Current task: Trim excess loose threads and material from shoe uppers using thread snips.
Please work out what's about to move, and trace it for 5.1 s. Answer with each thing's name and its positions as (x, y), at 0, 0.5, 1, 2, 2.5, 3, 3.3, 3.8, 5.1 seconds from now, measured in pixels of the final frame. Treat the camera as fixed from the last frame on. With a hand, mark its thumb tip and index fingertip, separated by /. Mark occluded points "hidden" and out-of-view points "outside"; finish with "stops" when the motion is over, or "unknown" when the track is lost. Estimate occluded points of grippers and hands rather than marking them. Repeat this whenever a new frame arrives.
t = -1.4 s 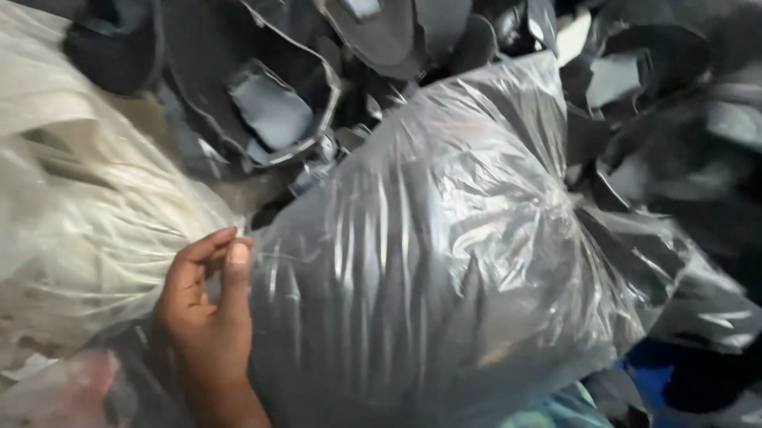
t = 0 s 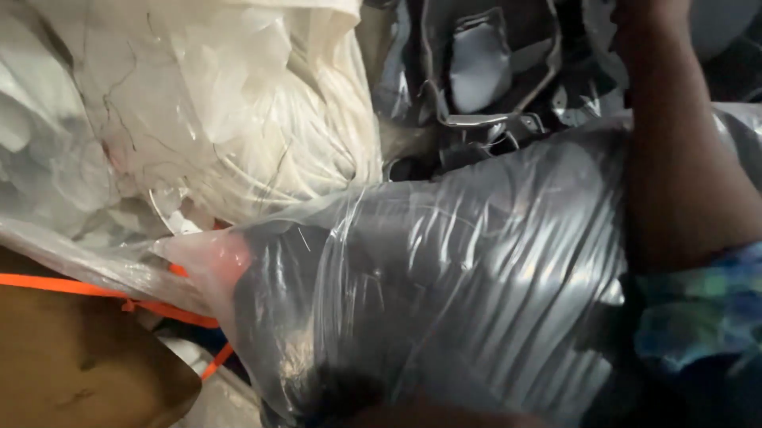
light gray knit shoe upper: (491, 59) (468, 63) (521, 94) (338, 252) (293, 270) (248, 288) (185, 295) (166, 306) hidden
dark gray shoe upper with white logo: hidden hidden hidden (437, 79) (437, 79) (437, 79) (461, 69) (439, 96) (501, 94)
left hand: (566, 393)/(536, 314) (585, 374)/(503, 270) (520, 314)/(434, 246) (336, 362)/(305, 344) unknown

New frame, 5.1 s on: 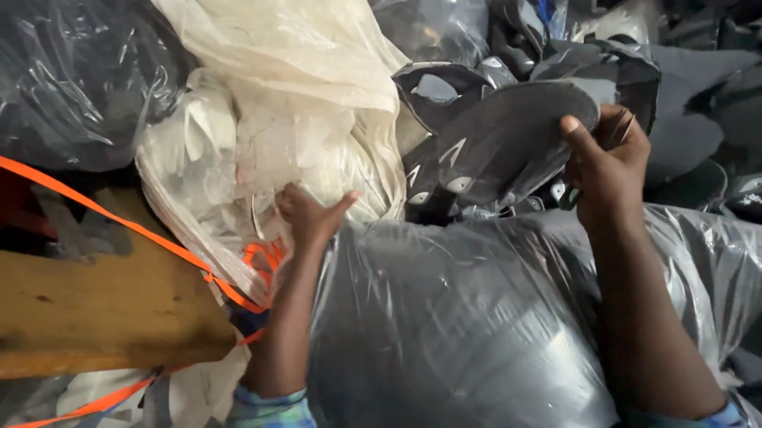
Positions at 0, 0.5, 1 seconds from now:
left hand: (358, 200)/(291, 186) (326, 177)/(299, 168) (320, 169)/(292, 155)
right hand: (567, 121)/(586, 118) (567, 126)/(587, 123) (563, 131)/(581, 133)

